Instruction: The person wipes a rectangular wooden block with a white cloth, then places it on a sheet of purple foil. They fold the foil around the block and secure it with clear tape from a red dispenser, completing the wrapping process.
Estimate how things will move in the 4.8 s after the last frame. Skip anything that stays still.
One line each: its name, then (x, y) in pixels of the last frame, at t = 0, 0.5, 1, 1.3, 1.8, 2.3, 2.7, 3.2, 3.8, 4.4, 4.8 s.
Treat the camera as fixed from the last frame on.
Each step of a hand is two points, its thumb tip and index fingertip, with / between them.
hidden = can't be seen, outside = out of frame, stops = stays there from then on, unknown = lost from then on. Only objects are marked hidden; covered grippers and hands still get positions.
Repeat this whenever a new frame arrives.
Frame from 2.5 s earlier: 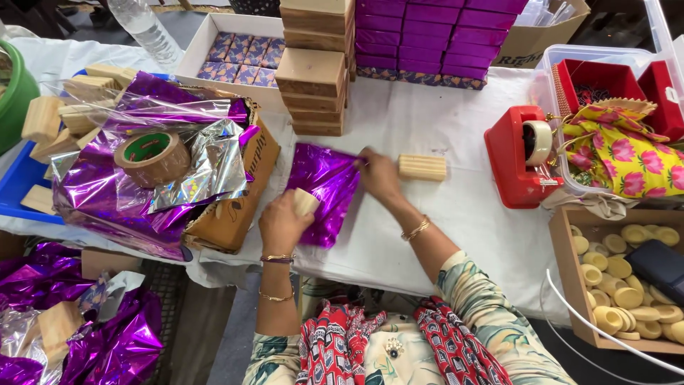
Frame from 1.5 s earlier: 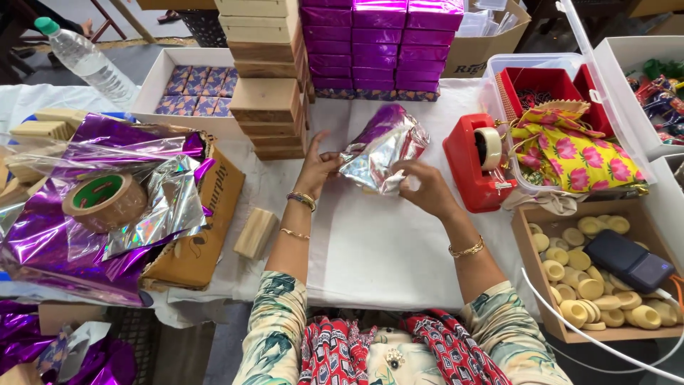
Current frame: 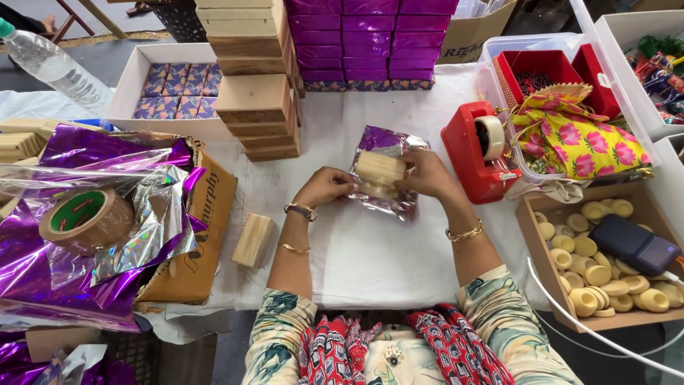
pale wooden block: (381, 169) (384, 176) (385, 176) (377, 187) (378, 185) (379, 184) (377, 180) (375, 177) (377, 174) (372, 174) (369, 175)
purple and silver foil sheet: (387, 171) (383, 175) (376, 184) (377, 182) (375, 177) (373, 177) (371, 176) (373, 163) stops
left hand: (355, 185)/(355, 184) (354, 168)/(356, 142) (358, 167)/(358, 149) (361, 163)/(368, 146) (361, 162)/(360, 147) (369, 183)/(363, 155) (368, 196)/(370, 169) (372, 214)/(376, 165) (365, 184)/(356, 182) (366, 184)/(363, 173) (365, 183)/(363, 172)
right hand: (397, 186)/(398, 158) (400, 193)/(400, 166) (403, 192)/(400, 163) (397, 200)/(391, 174) (397, 197)/(391, 170) (397, 205)/(387, 172) (404, 223)/(400, 203) (400, 188)/(396, 181) (398, 181)/(400, 174) (389, 180)/(389, 169) (372, 209)/(373, 169)

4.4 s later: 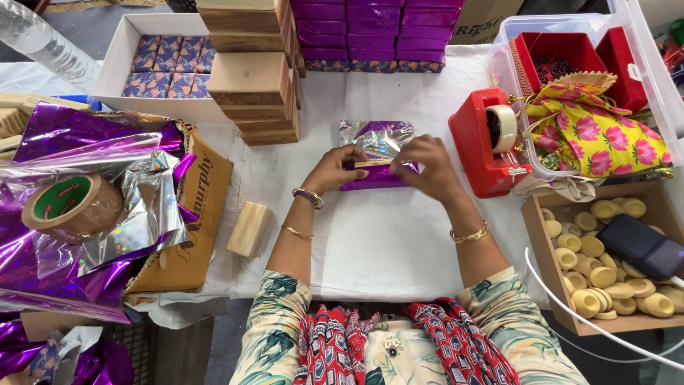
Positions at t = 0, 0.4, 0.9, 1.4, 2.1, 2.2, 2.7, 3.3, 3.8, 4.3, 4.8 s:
left hand: (369, 175)/(366, 163) (368, 175)/(366, 162) (366, 170)/(365, 162) (365, 170)/(365, 163) (346, 172)/(336, 175) (345, 178)/(339, 178) (374, 168)/(369, 164) stops
right hand: (394, 173)/(394, 161) (375, 203)/(377, 161) (373, 201)/(373, 164) (373, 187)/(376, 152) (377, 168)/(379, 155) (377, 170)/(379, 156) (386, 163)/(383, 153) (409, 162)/(418, 139) (453, 143)/(455, 138) (519, 154)/(526, 154) (533, 162)/(563, 144)

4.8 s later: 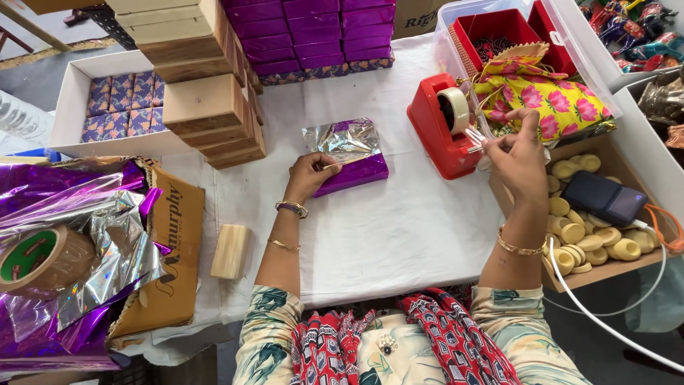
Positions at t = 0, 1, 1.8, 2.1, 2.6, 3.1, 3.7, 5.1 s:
right hand: (485, 141)/(508, 120) (476, 155)/(501, 140) (401, 176)/(400, 164) (356, 165)/(347, 146) (349, 160)/(336, 147) (354, 166)/(340, 130) (352, 165)/(350, 126) (365, 140)/(364, 133)

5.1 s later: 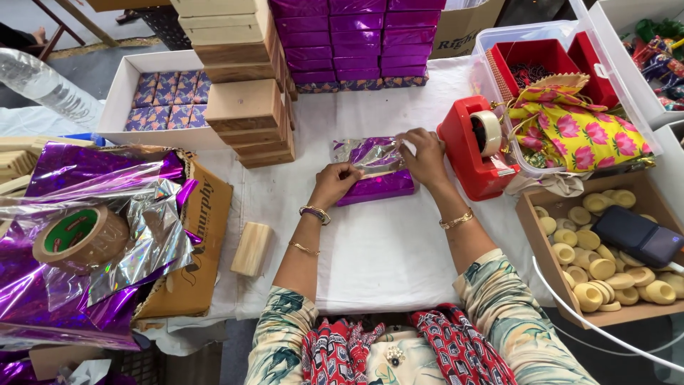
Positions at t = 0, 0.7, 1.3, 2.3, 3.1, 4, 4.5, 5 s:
purple and silver foil sheet: (375, 171) (374, 172) (375, 183) (387, 186) (387, 186) (373, 183) (368, 183) (365, 182)
left hand: (363, 174)/(359, 177) (351, 164)/(331, 137) (346, 184)/(347, 180) (372, 202)/(373, 189) (373, 201)/(375, 189) (361, 209)/(364, 176) (331, 195)/(332, 154) (328, 183)/(335, 175)
right hand: (395, 152)/(394, 146) (397, 160)/(402, 116) (410, 174)/(408, 154) (425, 180)/(423, 173) (427, 171)/(426, 165) (398, 188)/(394, 185) stops

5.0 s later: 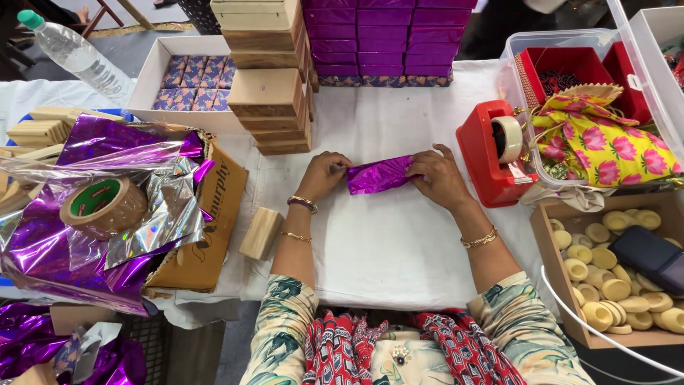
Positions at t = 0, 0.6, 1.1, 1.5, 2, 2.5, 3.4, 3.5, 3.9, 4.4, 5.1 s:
left hand: (344, 172)/(351, 165) (372, 187)/(382, 170) (371, 175)/(372, 170) (367, 163)/(364, 160) (372, 182)/(367, 166) (373, 181)/(367, 166) (330, 144)/(329, 151) (345, 154)/(336, 149) (371, 173)/(365, 155) (377, 174)/(373, 171) (377, 174)/(373, 170)
right hand: (413, 180)/(410, 174) (413, 180)/(409, 175) (403, 182)/(403, 166) (400, 181)/(401, 150) (416, 164)/(416, 151) (417, 167)/(416, 152) (381, 178)/(377, 172) (381, 178)/(377, 172) (380, 178)/(381, 169) (397, 170)/(398, 169) (530, 169)/(534, 165)

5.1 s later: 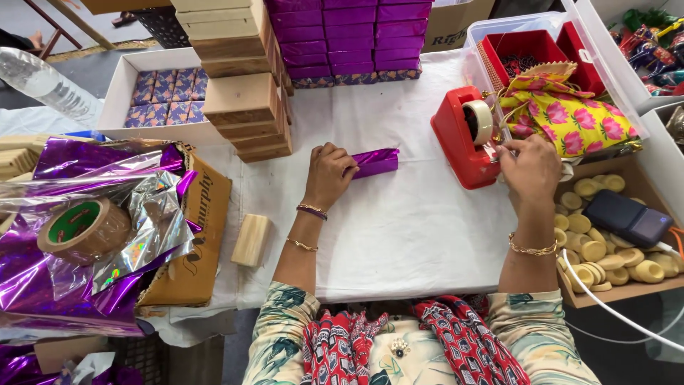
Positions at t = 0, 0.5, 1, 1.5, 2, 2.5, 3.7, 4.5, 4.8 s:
piece of clear tape: (491, 148) (489, 145) (496, 152) (495, 155) (496, 156) (498, 163) (381, 174) (368, 166) (369, 168)
right hand: (501, 150)/(505, 146) (497, 145)/(504, 146) (504, 157)/(533, 142) (501, 163)/(527, 147) (500, 163)/(527, 149) (498, 164)/(523, 161) (383, 172)/(393, 160) (368, 162)/(388, 161) (369, 167)/(387, 167)

